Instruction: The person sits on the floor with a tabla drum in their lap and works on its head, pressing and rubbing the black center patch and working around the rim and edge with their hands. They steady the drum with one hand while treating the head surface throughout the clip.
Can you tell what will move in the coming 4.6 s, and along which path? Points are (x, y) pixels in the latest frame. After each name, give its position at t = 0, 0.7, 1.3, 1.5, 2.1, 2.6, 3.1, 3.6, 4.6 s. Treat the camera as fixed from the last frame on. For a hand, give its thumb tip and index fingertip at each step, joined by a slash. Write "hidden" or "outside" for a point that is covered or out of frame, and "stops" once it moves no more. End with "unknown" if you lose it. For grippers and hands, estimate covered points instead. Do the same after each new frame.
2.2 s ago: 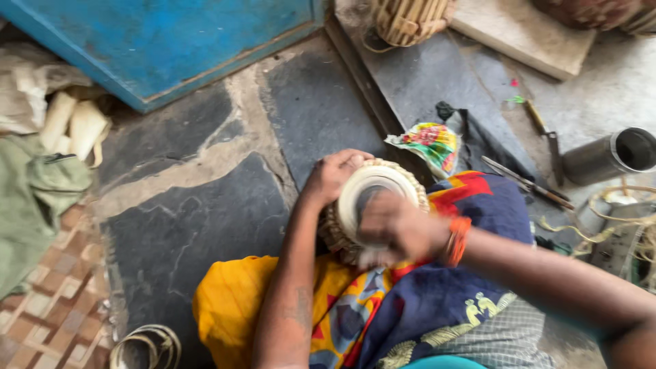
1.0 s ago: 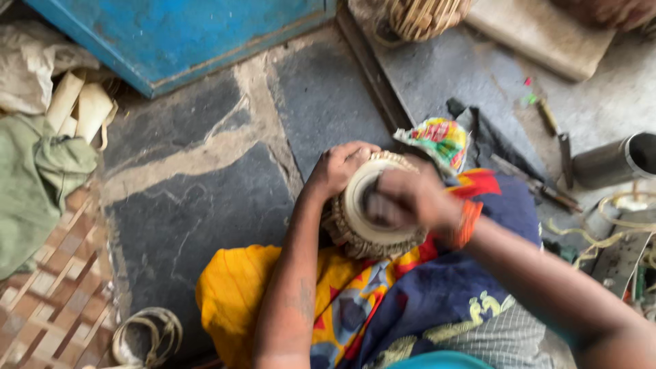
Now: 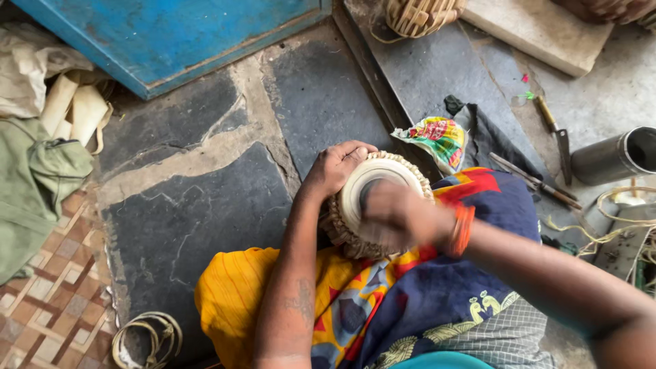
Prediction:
right hand: (368, 237)/(375, 218) (373, 238)/(376, 218) (356, 241)/(368, 222) (355, 212)/(355, 199) (357, 223)/(357, 208) (354, 217)/(353, 203) (352, 232)/(346, 221) (335, 218)/(335, 206) (364, 207)/(354, 190)

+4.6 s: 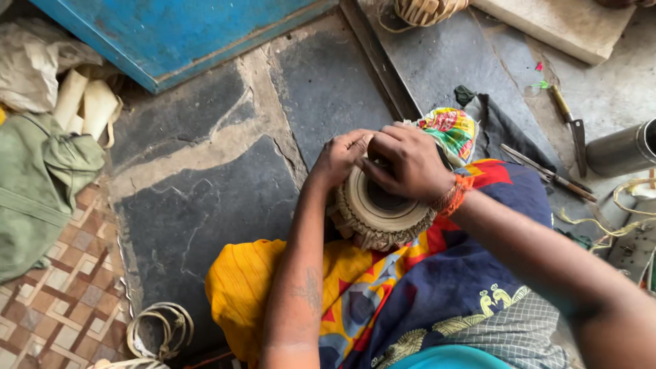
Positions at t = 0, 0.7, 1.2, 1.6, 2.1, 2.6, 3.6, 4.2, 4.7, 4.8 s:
small tabla drum with black center patch: (384, 200) (385, 192) (396, 191) (395, 191) (391, 195) (395, 189) (392, 189) (391, 193) (398, 190) (397, 190)
left hand: (369, 138)/(375, 137) (354, 141)/(344, 152) (377, 144)/(382, 142) stops
right hand: (373, 199)/(362, 181) (386, 202)/(378, 187) (394, 226)/(394, 208) (392, 241)/(398, 218) (390, 216)/(396, 200) (387, 227)/(389, 212) (385, 222)/(394, 211) (382, 208)/(394, 196) (382, 236)/(396, 224) (381, 220)/(397, 211)

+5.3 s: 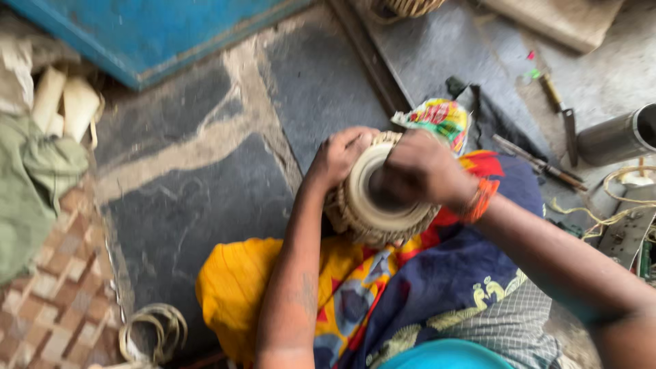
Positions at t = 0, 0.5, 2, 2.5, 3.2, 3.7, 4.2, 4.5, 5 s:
right hand: (382, 203)/(393, 195) (371, 225)/(377, 208) (344, 204)/(353, 194) (347, 189)/(350, 178) (353, 203)/(347, 190) (351, 214)/(357, 203) (352, 192)/(353, 182) (359, 209)/(353, 198) (354, 194)/(350, 177)

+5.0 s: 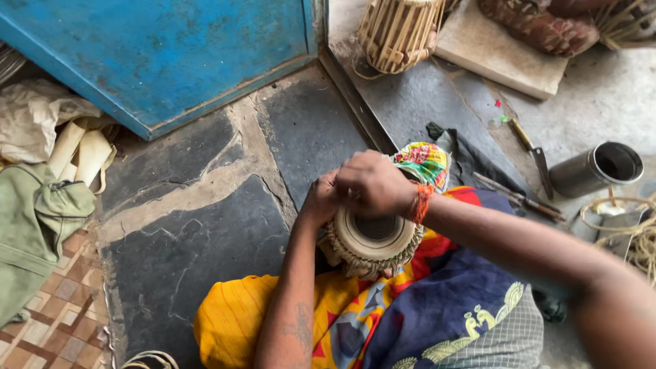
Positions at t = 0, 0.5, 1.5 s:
right hand: (346, 232)/(342, 217) (344, 252)/(341, 243) (349, 244)/(342, 234)

